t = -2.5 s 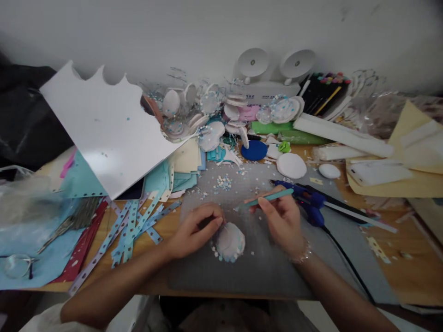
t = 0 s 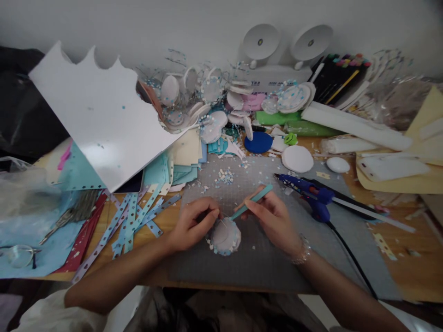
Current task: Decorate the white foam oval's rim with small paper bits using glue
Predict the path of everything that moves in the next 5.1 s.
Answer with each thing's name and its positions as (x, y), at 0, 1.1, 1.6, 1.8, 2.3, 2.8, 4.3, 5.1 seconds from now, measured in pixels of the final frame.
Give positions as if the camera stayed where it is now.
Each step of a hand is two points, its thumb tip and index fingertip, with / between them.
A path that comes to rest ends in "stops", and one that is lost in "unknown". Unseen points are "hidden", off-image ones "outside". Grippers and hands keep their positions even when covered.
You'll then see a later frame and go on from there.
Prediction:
teal tweezers: (251, 203) (263, 191) (271, 186) (267, 191) (256, 188) (260, 187) (233, 206) (246, 202)
white foam oval with paper-dotted rim: (224, 236) (221, 231) (222, 240) (222, 244) (223, 227) (226, 217) (224, 222) (224, 222)
left hand: (218, 211)/(219, 221) (215, 206)/(213, 215) (221, 213)/(220, 221) (223, 215)/(222, 224) (216, 204)/(215, 213) (218, 205)/(222, 210) (216, 199)/(220, 191) (214, 195)/(217, 197)
right hand: (247, 202)/(251, 205) (259, 189)/(260, 190) (257, 188)/(260, 185) (252, 188)/(256, 188) (244, 185)/(245, 188) (248, 183)/(248, 186) (238, 210)/(229, 209) (240, 203)/(245, 204)

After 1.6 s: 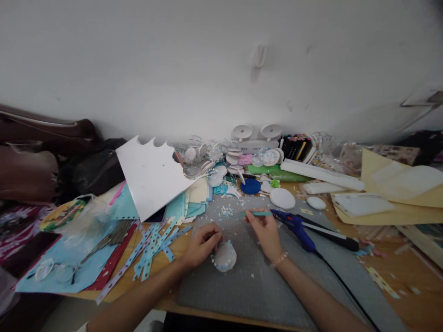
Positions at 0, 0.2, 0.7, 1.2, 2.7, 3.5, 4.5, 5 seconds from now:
teal tweezers: (258, 214) (256, 218) (248, 215) (251, 215) (231, 228) (240, 225) (246, 220) (246, 219)
white foam oval with paper-dotted rim: (224, 255) (224, 258) (224, 244) (227, 237) stops
left hand: (223, 234)/(223, 243) (225, 236)/(225, 246) (220, 228)/(220, 237) (221, 230)/(225, 234) (220, 226)/(223, 220) (219, 223)/(221, 224) (220, 223)/(222, 226) (218, 219)/(214, 230)
right hand: (247, 214)/(251, 214) (245, 215)/(249, 217) (239, 213)/(240, 216) (243, 213)/(243, 215) (235, 232)/(228, 228) (237, 226)/(239, 225) (240, 220)/(243, 222) (240, 217)/(244, 220)

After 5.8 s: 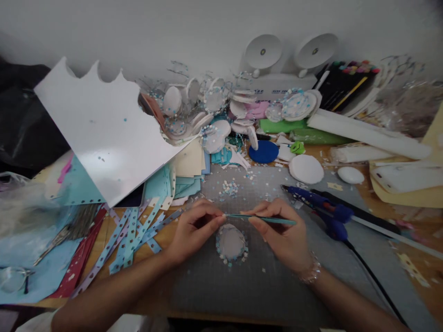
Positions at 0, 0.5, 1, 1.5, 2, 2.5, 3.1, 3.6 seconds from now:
teal tweezers: (262, 219) (262, 219) (260, 216) (245, 237) (249, 244) (263, 229) stops
tiny white paper bit: (226, 216) (225, 216) (225, 220) (224, 216) (221, 220) (222, 222) (224, 222) (226, 226)
right hand: (252, 217)/(261, 222) (252, 218)/(262, 222) (256, 215)/(263, 217) (250, 243)/(239, 240) (252, 245)/(241, 242) (254, 230)/(264, 232) (254, 226)/(265, 231) (254, 226)/(265, 232)

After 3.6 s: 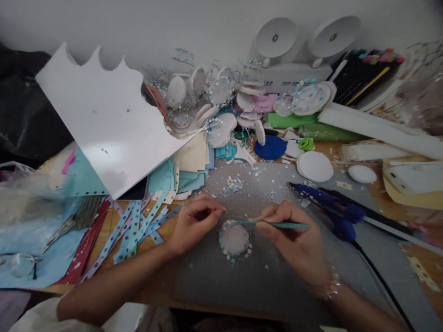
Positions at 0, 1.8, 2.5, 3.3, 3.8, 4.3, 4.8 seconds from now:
blue hot glue gun: (338, 207) (338, 207) (351, 181) (287, 207) (284, 207) (284, 207) (288, 205)
teal tweezers: (272, 225) (193, 237) (198, 236) (204, 241) stops
left hand: (223, 210)/(227, 215) (213, 216)/(205, 229) (216, 221)/(209, 233) (222, 230)/(211, 244) stops

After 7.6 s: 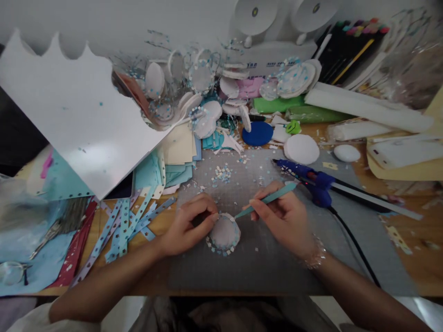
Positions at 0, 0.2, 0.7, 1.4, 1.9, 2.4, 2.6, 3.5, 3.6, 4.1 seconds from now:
teal tweezers: (266, 200) (265, 201) (262, 201) (256, 201) (256, 201) (280, 182) (270, 184) (229, 179) (232, 178) (269, 186)
left hand: (218, 215)/(216, 223) (217, 215)/(216, 223) (217, 216)/(216, 223) (217, 217)/(216, 223) (217, 216)/(216, 223) (222, 220)/(224, 223) (218, 214)/(225, 222) (215, 227)/(200, 240) (212, 221)/(210, 229) (201, 197)/(196, 214)
right hand: (251, 201)/(259, 202) (248, 203)/(256, 204) (247, 203)/(255, 203) (243, 203)/(251, 202) (245, 202)/(253, 202) (262, 182)/(266, 179) (253, 183)/(257, 181) (217, 179)/(220, 181) (220, 177)/(223, 179) (255, 185)/(265, 186)

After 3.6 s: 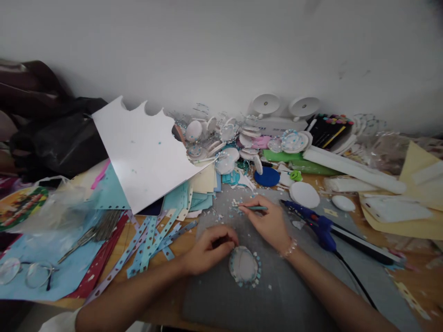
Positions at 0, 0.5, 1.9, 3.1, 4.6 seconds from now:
teal tweezers: (252, 208) (283, 219) (280, 227) (265, 228) (267, 229)
left hand: (237, 242)/(233, 251) (229, 219)/(221, 236) (236, 225)/(232, 233) (235, 229)/(236, 230) (236, 229)/(234, 233)
right hand: (243, 206)/(244, 209) (271, 216)/(279, 218) (268, 228)/(277, 227) (259, 228)/(266, 227) (259, 230)/(267, 228)

